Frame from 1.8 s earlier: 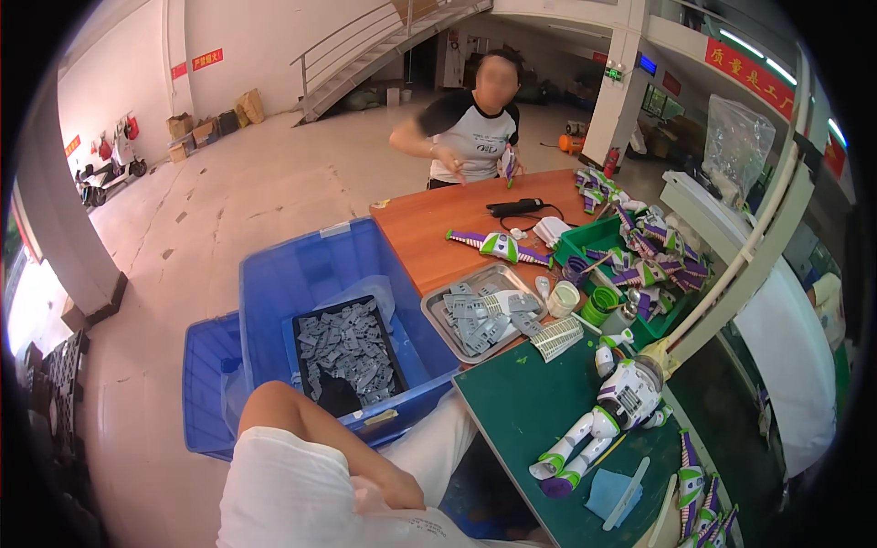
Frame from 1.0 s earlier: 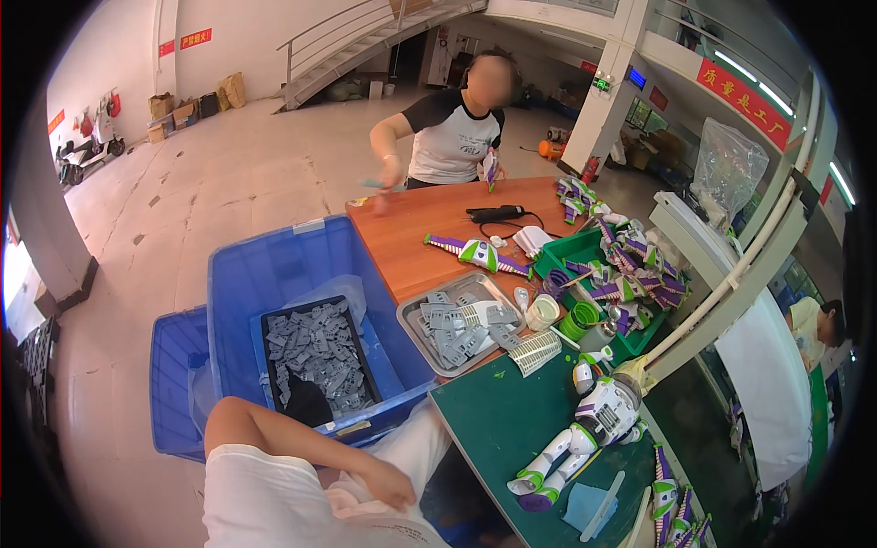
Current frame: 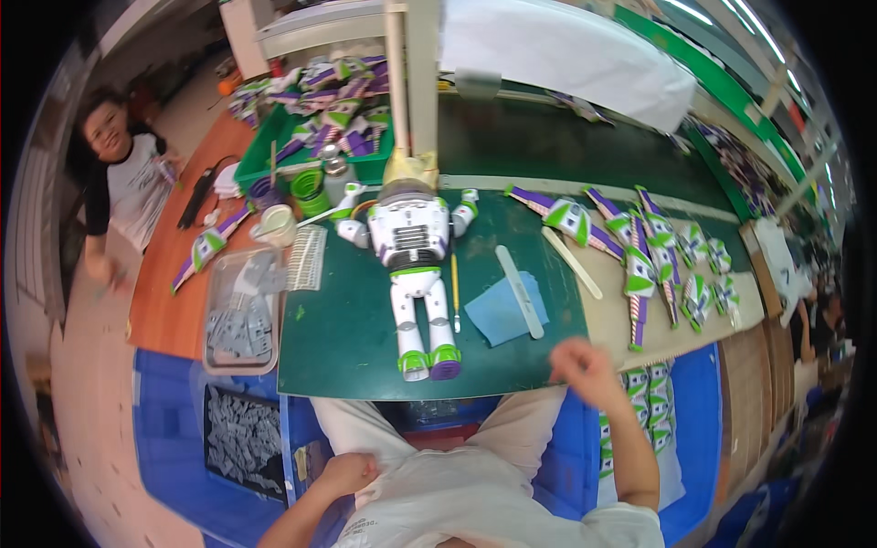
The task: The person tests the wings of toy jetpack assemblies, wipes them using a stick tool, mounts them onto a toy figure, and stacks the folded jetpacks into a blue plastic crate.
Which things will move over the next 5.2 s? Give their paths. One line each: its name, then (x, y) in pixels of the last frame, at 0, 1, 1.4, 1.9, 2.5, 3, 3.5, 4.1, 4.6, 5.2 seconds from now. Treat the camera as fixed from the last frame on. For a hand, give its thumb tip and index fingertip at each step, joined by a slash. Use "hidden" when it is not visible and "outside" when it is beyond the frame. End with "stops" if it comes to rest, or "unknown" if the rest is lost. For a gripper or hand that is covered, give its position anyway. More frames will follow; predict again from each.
toy jetpack with purple folding wings: (567, 219) (508, 210) (411, 266) (370, 287) (349, 297) (340, 355) (379, 399) (366, 420) (343, 399) (294, 344)
thin yellow stick tool with metal tip: (455, 288) (455, 288) (455, 288) (455, 288) (455, 288) (455, 288) (455, 288) (478, 293) (502, 298) (355, 408)
left hand: (380, 479)/(371, 476) (472, 342)/(463, 313) (416, 322)/(433, 297) (411, 335)/(407, 311) (387, 354)/(398, 333) (373, 379)/(382, 384) (408, 435)/(416, 434) (402, 462)/(391, 452) (377, 440)/(387, 431) (367, 415)/(338, 376)
right hand: (559, 362)/(554, 361) (529, 289)/(549, 248) (448, 356)/(472, 306) (432, 380)/(448, 341) (498, 315)/(496, 306) (559, 266)/(567, 251) (548, 272)/(548, 257) (468, 270)/(468, 261) (507, 275)/(497, 260) (394, 414)/(360, 397)

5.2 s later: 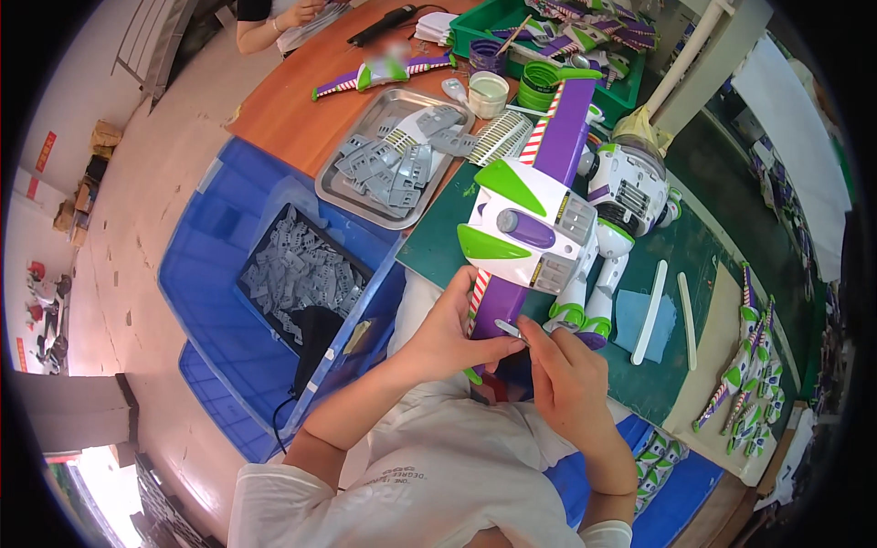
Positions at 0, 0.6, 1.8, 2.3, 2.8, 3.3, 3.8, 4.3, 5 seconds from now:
toy jetpack with purple folding wings: (528, 227) (537, 229) (536, 212) (531, 207) (524, 207) stops
thin yellow stick tool with metal tip: (513, 330) (520, 327) (519, 311) (519, 305) (515, 304) (514, 310) (514, 310) (518, 305) (509, 306)
left hand: (518, 344)/(506, 283) (527, 341)/(507, 279) (529, 323)/(518, 272) (527, 317)/(514, 268) (522, 316)/(509, 267) (523, 321)/(508, 270) (521, 319)/(497, 272) (523, 319)/(506, 266) (516, 318)/(504, 268)
right hand: (540, 357)/(526, 321) (527, 361)/(531, 317) (541, 342)/(532, 306) (537, 338)/(532, 301) (532, 338)/(526, 302) (533, 342)/(528, 299) (533, 344)/(527, 300) (520, 343)/(528, 298) (516, 343)/(520, 299)

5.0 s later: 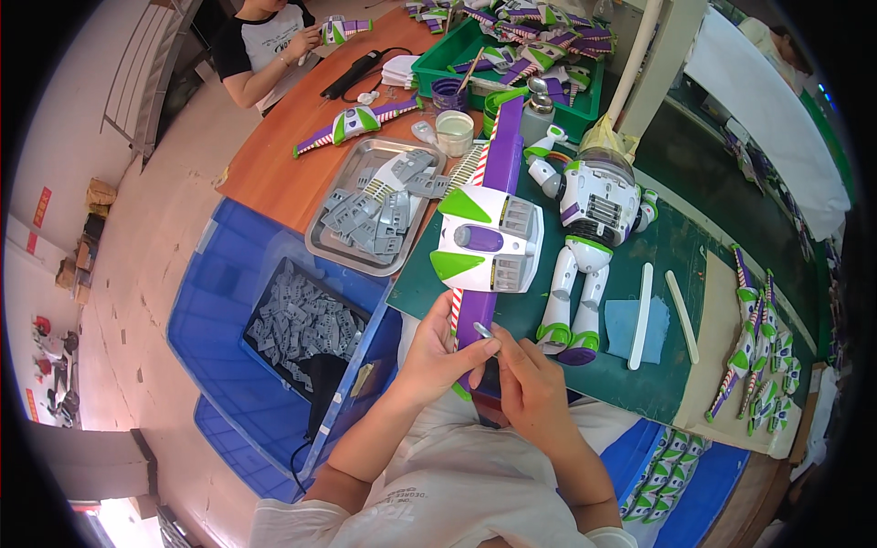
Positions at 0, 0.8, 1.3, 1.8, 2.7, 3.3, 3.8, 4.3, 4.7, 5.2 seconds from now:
toy jetpack with purple folding wings: (486, 240) (486, 242) (487, 241) (487, 235) (556, 295) (526, 313) (534, 248) (569, 245) (595, 192) (600, 192)
thin yellow stick tool with metal tip: (485, 333) (479, 334) (511, 328) hidden hidden hidden hidden hidden hidden hidden
left hand: (495, 343)/(480, 298) (492, 347)/(482, 300) (492, 330)/(479, 292) (490, 321)/(480, 291) (442, 315)/(439, 326) (434, 260)/(446, 284) (402, 261)/(469, 233) (531, 263)/(549, 242) (553, 204)/(566, 204) (572, 196)/(569, 187)
right hand: (502, 366)/(497, 325) (501, 368)/(494, 327) (523, 358)/(525, 322) (673, 321)/(679, 301) (661, 228)/(656, 242) (536, 351)/(546, 296) (550, 271)/(576, 241) (591, 248)/(610, 207) (615, 176)/(610, 151) (610, 172)/(606, 156)

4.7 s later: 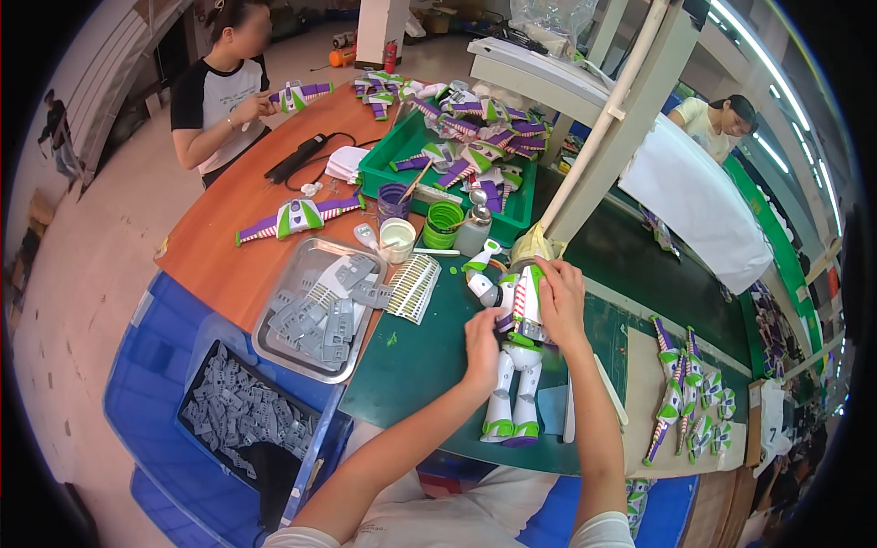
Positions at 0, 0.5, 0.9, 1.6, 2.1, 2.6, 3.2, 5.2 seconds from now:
toy jetpack with purple folding wings: (528, 301) (532, 300) (531, 299) (538, 305) (547, 310) (566, 395) outside hidden
toy jetpack with purple folding wings: (670, 404) (670, 404) (670, 404) (670, 404) (670, 404) (670, 404) (670, 404) (549, 424)
left hand: (489, 313)/(499, 309) (504, 300)/(500, 290) (501, 303)/(494, 289) (501, 278)/(503, 254) (526, 305)/(532, 290) (564, 424)/(528, 376) (578, 518)/(598, 510) (494, 393)/(465, 414)
right hand: (546, 286)/(543, 264) (541, 282)/(538, 267) (541, 273)/(538, 261) (536, 275)/(535, 263) (582, 314)/(578, 294) (582, 419)/(595, 396) outside (594, 418)/(609, 381)

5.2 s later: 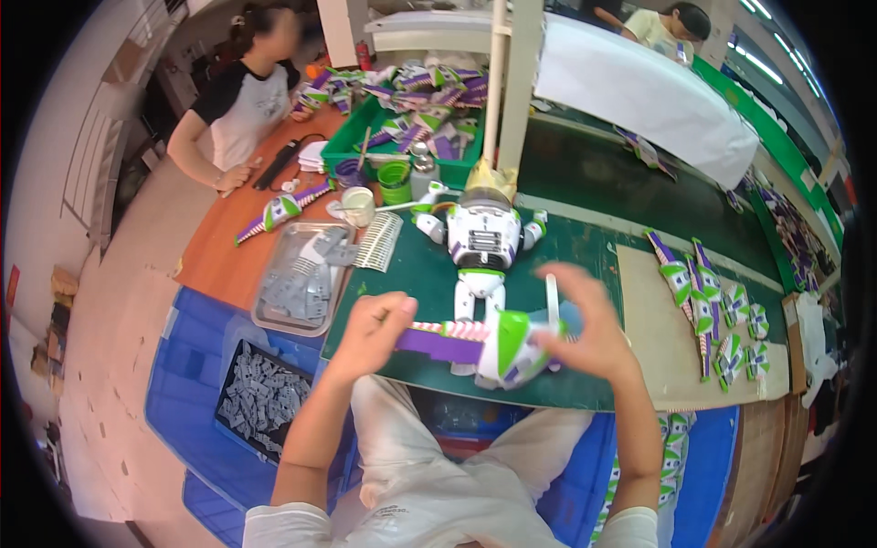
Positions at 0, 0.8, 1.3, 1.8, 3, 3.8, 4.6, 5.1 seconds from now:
toy jetpack with purple folding wings: (515, 348) (467, 319) (458, 291) (480, 241) (497, 235) (490, 229) (582, 385) (626, 524)
left hand: (412, 303)/(396, 331) (386, 279)/(436, 278) (408, 272)/(437, 279) (432, 239)/(437, 238) (374, 177)/(392, 169) (475, 228)/(479, 218) (552, 409)/(572, 346) (591, 423)/(612, 392)
right hand: (542, 325)/(551, 281) (461, 348)/(479, 302) (460, 305)/(477, 259) (480, 217)/(475, 196) (478, 206)/(480, 192) (527, 233)/(534, 209) (556, 416)/(537, 396) (629, 513)/(660, 517)

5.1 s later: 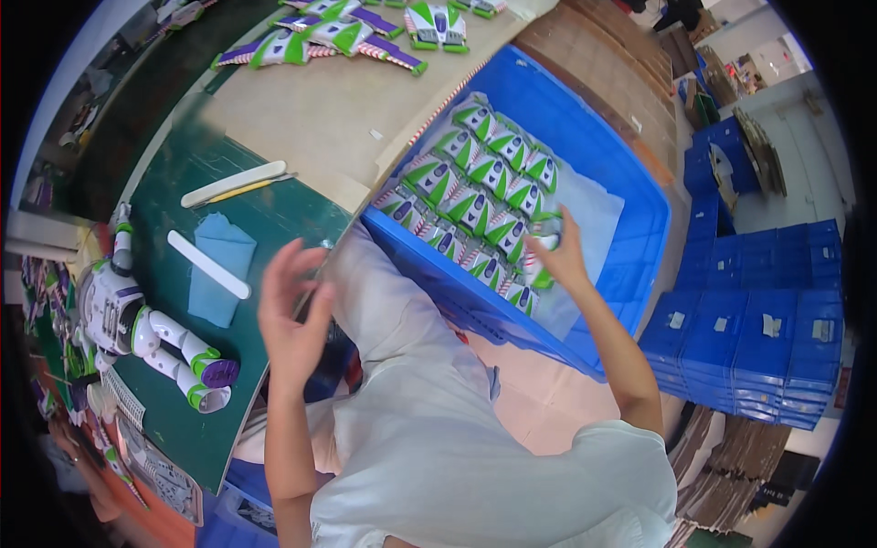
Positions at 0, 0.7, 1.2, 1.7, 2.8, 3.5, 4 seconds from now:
toy jetpack with purple folding wings: (544, 244) (539, 326) hidden hidden hidden hidden hidden
toy jetpack with purple folding wings: (343, 36) (343, 36) (343, 36) (242, 156) (203, 287) (210, 361) (190, 380)
left hand: (329, 289)/(300, 243) (267, 304)/(261, 289) (276, 290)/(274, 281) (243, 210)/(264, 180) (129, 434)/(162, 428) (135, 464)/(126, 389) (129, 422)/(133, 388)
right hand: (528, 242)/(565, 209) (534, 313)/(559, 309) (388, 69)/(395, 32) (267, 239)/(274, 146) (157, 179)/(177, 203) (188, 413)/(170, 374) (187, 437)/(147, 402)

